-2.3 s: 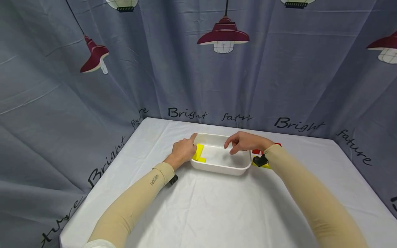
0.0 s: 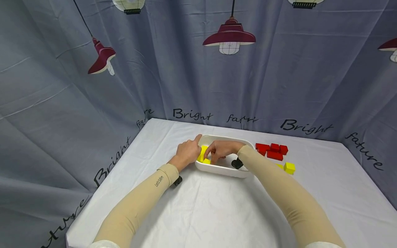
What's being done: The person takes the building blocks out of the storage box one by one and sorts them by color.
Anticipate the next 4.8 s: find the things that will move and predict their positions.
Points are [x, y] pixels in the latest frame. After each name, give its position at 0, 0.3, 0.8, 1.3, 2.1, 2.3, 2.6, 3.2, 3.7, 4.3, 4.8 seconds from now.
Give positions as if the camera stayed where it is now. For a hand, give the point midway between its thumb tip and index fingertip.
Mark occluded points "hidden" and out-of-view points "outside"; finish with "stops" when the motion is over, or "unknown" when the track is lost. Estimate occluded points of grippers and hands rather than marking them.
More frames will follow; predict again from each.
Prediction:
small yellow cube block: [207, 161] [209, 159] [217, 154] [230, 151] [247, 152] [252, 153] [260, 157] [267, 163] [267, 168] stops
right hand: [213, 162] [215, 159] [224, 153] [236, 150] [255, 151] [261, 154] [267, 157] [275, 163] [275, 168] [274, 172] [274, 171]

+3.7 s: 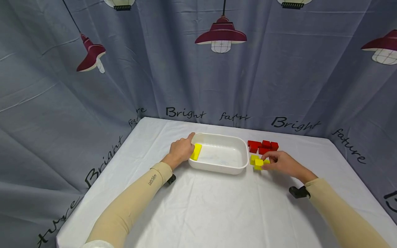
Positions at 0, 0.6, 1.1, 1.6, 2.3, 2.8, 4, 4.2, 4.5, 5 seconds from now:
right hand: [266, 164] [265, 168] [265, 167] [267, 163] [250, 153] [232, 147] [211, 146] [210, 147] [207, 148] [204, 149]

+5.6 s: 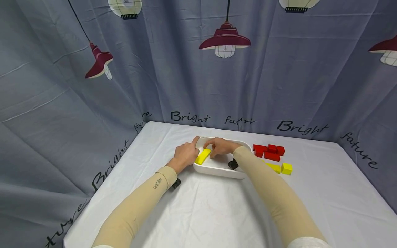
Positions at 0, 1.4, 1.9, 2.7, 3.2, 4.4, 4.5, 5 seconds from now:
long yellow rectangular block: [203, 156] [215, 154] [224, 152] [243, 153] [256, 157] [281, 170] [282, 171] [282, 178]
right hand: [212, 154] [226, 154] [236, 152] [255, 154] [270, 160] [295, 174] [295, 175] [296, 179]

